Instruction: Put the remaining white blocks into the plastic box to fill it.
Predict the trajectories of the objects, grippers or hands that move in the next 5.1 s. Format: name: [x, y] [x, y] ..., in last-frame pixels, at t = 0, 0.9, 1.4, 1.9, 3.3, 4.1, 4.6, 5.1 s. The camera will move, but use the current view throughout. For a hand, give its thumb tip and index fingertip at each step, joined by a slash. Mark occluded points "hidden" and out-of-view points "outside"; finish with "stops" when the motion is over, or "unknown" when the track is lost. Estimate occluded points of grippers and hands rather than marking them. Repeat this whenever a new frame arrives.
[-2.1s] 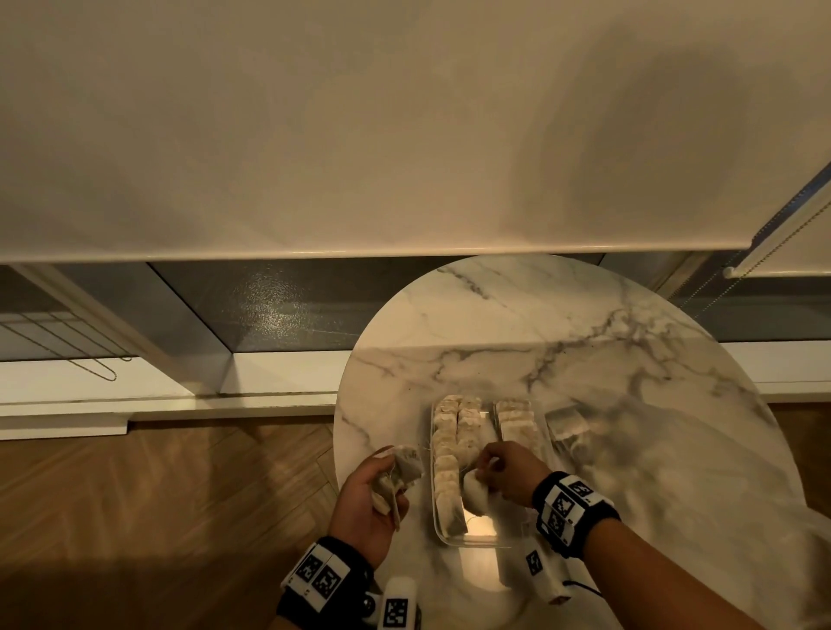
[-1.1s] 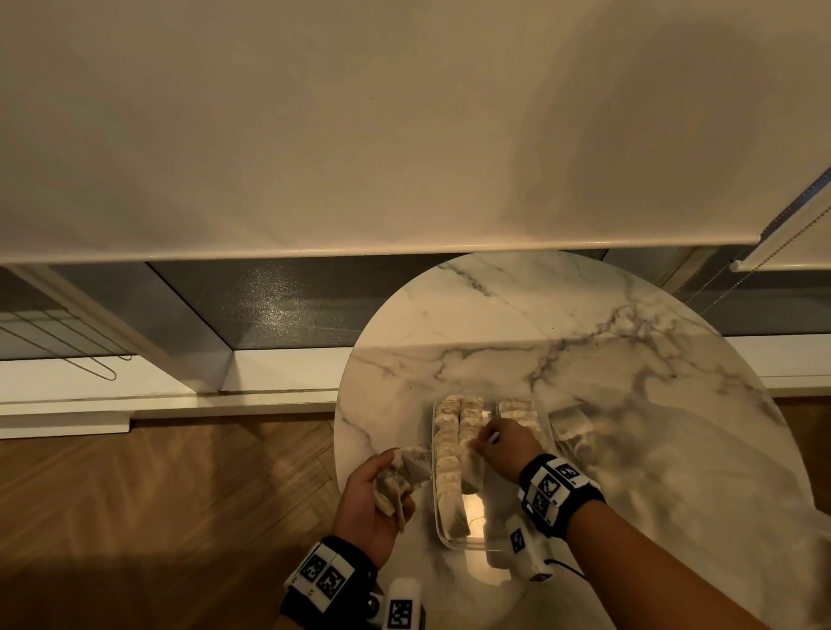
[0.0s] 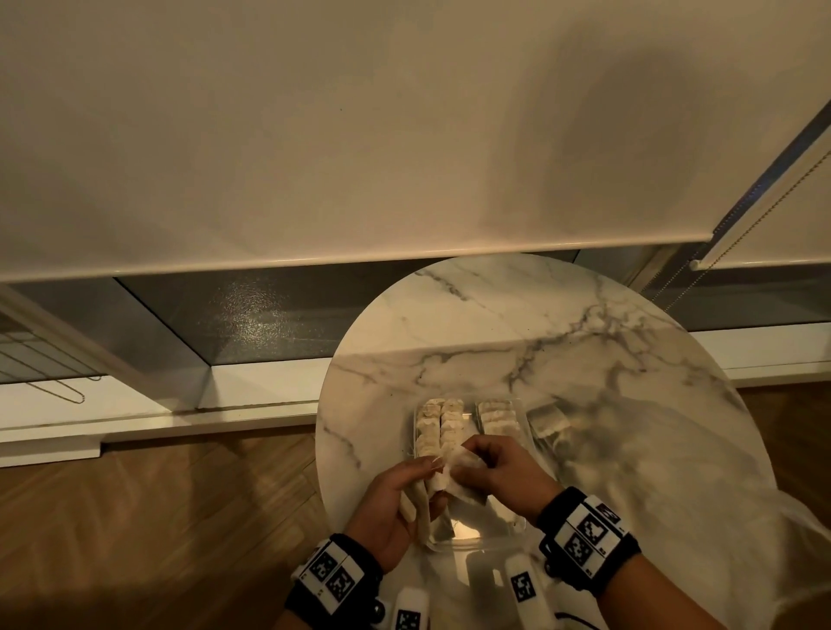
small handful of white sachets: [423, 504] [383, 495] [384, 497] [383, 500] [390, 500] [400, 514] [386, 506] [380, 513]
white sachet block: [457, 470] [502, 445] [494, 440] [487, 438] [506, 440] stops
white sachet block: hidden hidden hidden hidden hidden [421, 499] [475, 483] [456, 488]
left hand: [437, 465]/[447, 462] [387, 461]/[404, 461] [389, 463]/[402, 462] [387, 466]/[397, 465] [398, 467]/[408, 467] [414, 477]/[432, 478] [394, 486]/[395, 476] [388, 488]/[388, 479]
right hand: [455, 473]/[454, 470] [505, 447]/[505, 441] [510, 450]/[505, 449] [501, 433]/[498, 431] [494, 473]/[494, 457] [435, 501]/[444, 506] [478, 466]/[479, 466] [459, 475]/[458, 472]

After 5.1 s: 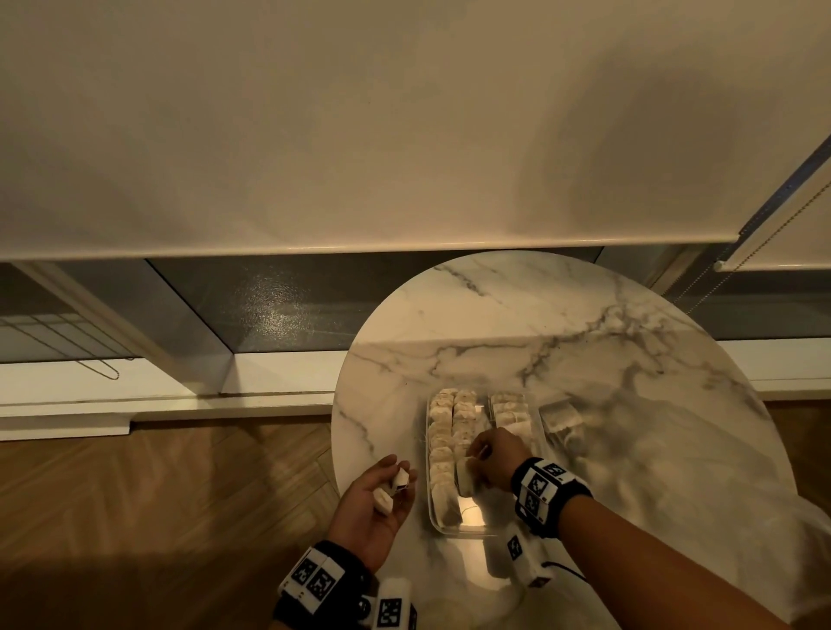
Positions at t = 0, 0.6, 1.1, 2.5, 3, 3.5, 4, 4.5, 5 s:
small handful of white sachets: [391, 491] [396, 487] [403, 482] [415, 482] hidden hidden hidden hidden hidden
white sachet block: hidden hidden hidden [447, 465] [454, 454] [474, 427] [473, 485] [466, 481] [467, 477]
white sachet block: hidden hidden hidden hidden [417, 491] [409, 486] [398, 482] [396, 483] [415, 471]
left hand: [400, 468]/[400, 460] [405, 466]/[405, 458] [412, 460]/[414, 452] [425, 469]/[439, 441] [436, 458]/[438, 447] [424, 445]/[436, 448] [384, 460]/[407, 453] [393, 462]/[407, 453] [405, 442]/[428, 437]
right hand: [469, 462]/[468, 460] [468, 463]/[470, 452] [472, 496]/[483, 474] [451, 459]/[459, 457] [464, 451]/[467, 445] [476, 421]/[482, 425] [472, 479]/[471, 474] [463, 472]/[464, 467] [447, 429]/[463, 444]

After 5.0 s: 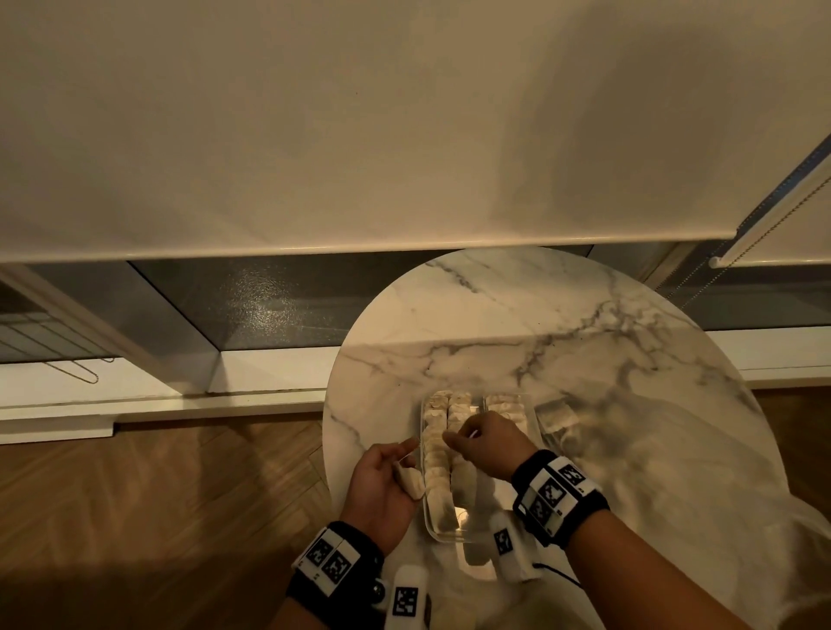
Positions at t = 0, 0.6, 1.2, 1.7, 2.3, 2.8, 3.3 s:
white sachet block: [410, 481] [437, 460] [464, 500] [463, 499] [464, 500] [461, 487] [462, 488]
left hand: [399, 450]/[423, 445] [418, 453]/[434, 448] [430, 500]/[426, 488] [428, 502]/[424, 488] [457, 515]/[432, 488] [449, 499]/[428, 486] [459, 516]/[432, 489]
right hand: [442, 435]/[459, 450] [434, 459]/[449, 459] [470, 510]/[467, 501] [454, 483]/[476, 467] [465, 511]/[476, 492] stops

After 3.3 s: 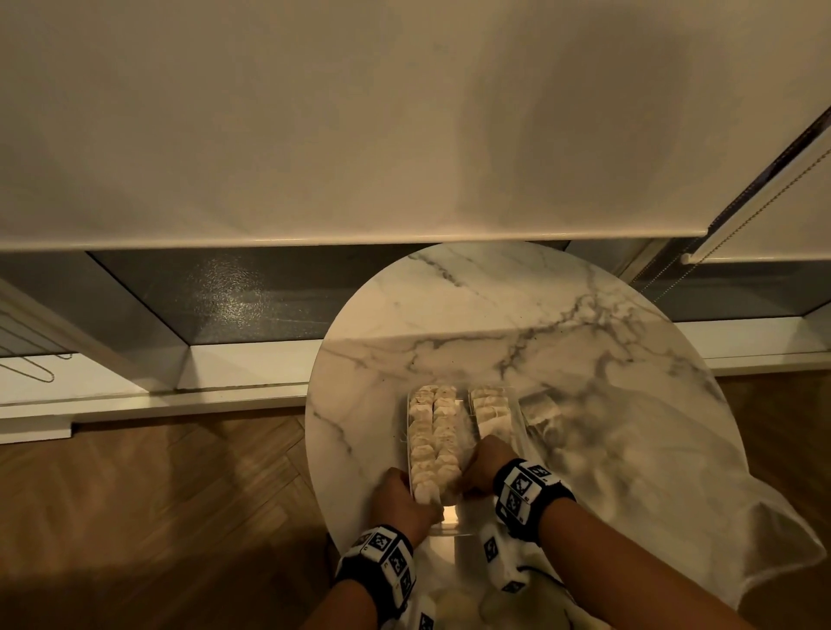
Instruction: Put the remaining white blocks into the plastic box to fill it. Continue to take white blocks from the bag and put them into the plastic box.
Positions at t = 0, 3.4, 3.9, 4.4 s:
translucent plastic bag: [647, 469] [667, 442] [666, 444] [661, 445]
left hand: [446, 509]/[419, 483] [715, 504]/[716, 438] [690, 515]/[698, 445] [703, 512]/[725, 449]
right hand: [449, 500]/[465, 479] [623, 482]/[606, 443] [638, 491]/[614, 462] [635, 472]/[611, 450]

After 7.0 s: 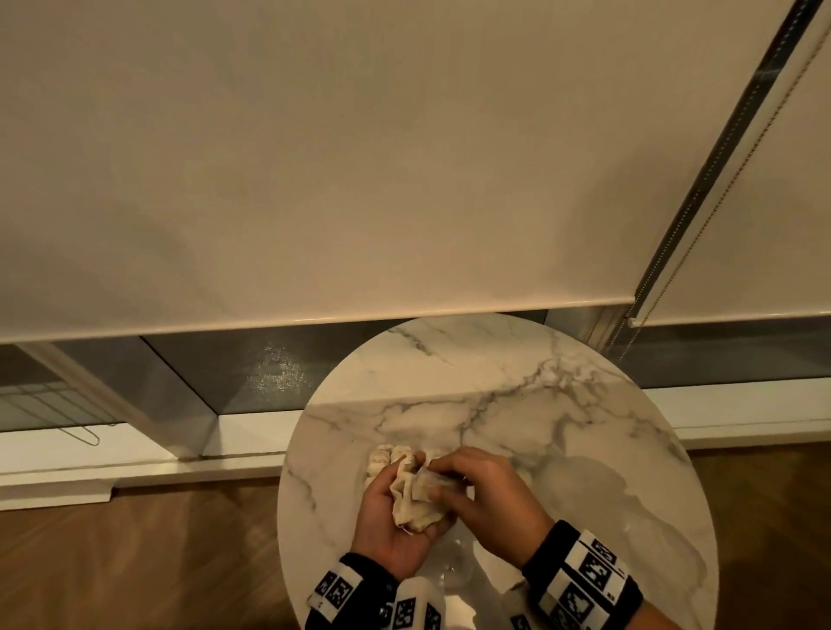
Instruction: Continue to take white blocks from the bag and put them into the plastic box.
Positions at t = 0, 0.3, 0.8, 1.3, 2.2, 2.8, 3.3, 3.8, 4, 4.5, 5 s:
large handful of white sachets: [414, 499] [407, 504] [385, 505] [315, 520] [290, 525] [295, 525] [321, 517] [323, 518] [322, 521] [327, 537] [327, 543]
white sachet block: [434, 485] [418, 475] [417, 446] [414, 483] [399, 561] [397, 556] [382, 559] stops
white sachet block: hidden hidden hidden hidden hidden hidden hidden [331, 516] [329, 521] [333, 524] [371, 507]
left hand: [416, 460]/[432, 459] [410, 462]/[437, 461] [389, 469]/[407, 468] [318, 499]/[332, 489] [287, 489]/[305, 488] [297, 492]/[315, 491] [322, 483]/[340, 492] [334, 485]/[348, 496] [330, 489]/[348, 498] [334, 502]/[365, 503] [332, 510]/[340, 521]
right hand: [431, 492]/[424, 473] [423, 473]/[422, 466] [420, 440]/[420, 436] [425, 482]/[414, 475] [403, 554]/[402, 551] [401, 537]/[401, 536] [376, 509]/[379, 504] [341, 544]/[339, 533] [338, 542]/[337, 536] [347, 516]/[347, 514] [385, 504]/[383, 481]

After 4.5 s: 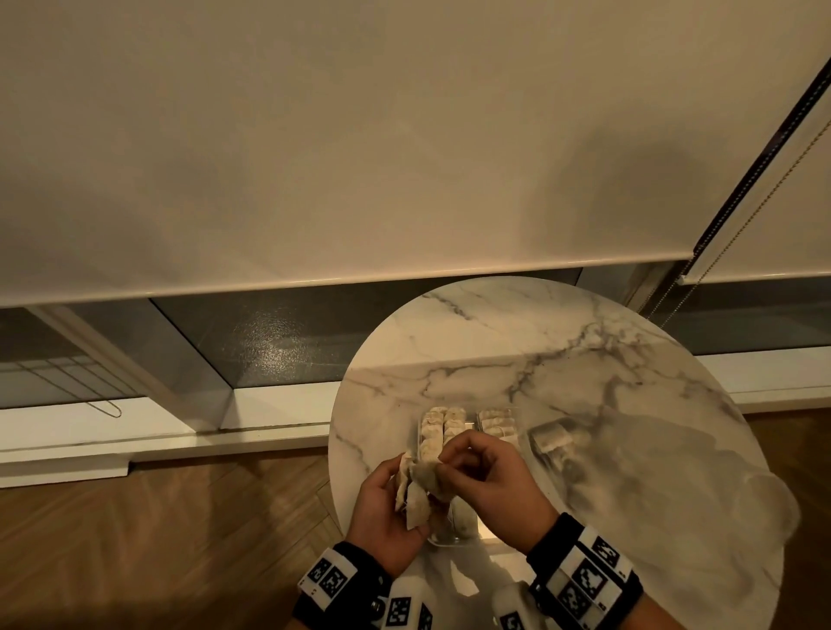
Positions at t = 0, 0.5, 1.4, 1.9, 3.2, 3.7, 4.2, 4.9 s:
large handful of white sachets: [412, 492] [409, 500] hidden hidden hidden hidden [392, 497] [395, 466]
white sachet block: [432, 477] [463, 461] [457, 525] [462, 513] stops
left hand: [416, 458]/[446, 459] [409, 467]/[421, 477] [376, 472]/[381, 480] [378, 471]/[383, 478] [377, 477]/[382, 485] [380, 475]/[382, 483] [387, 469]/[393, 478] [381, 441]/[393, 457]
right hand: [439, 470]/[441, 467] [471, 458]/[466, 435] [463, 522]/[458, 520] [472, 516]/[472, 486] [454, 524]/[467, 495] [460, 530]/[473, 506] [452, 483]/[464, 481] [413, 459]/[428, 456]

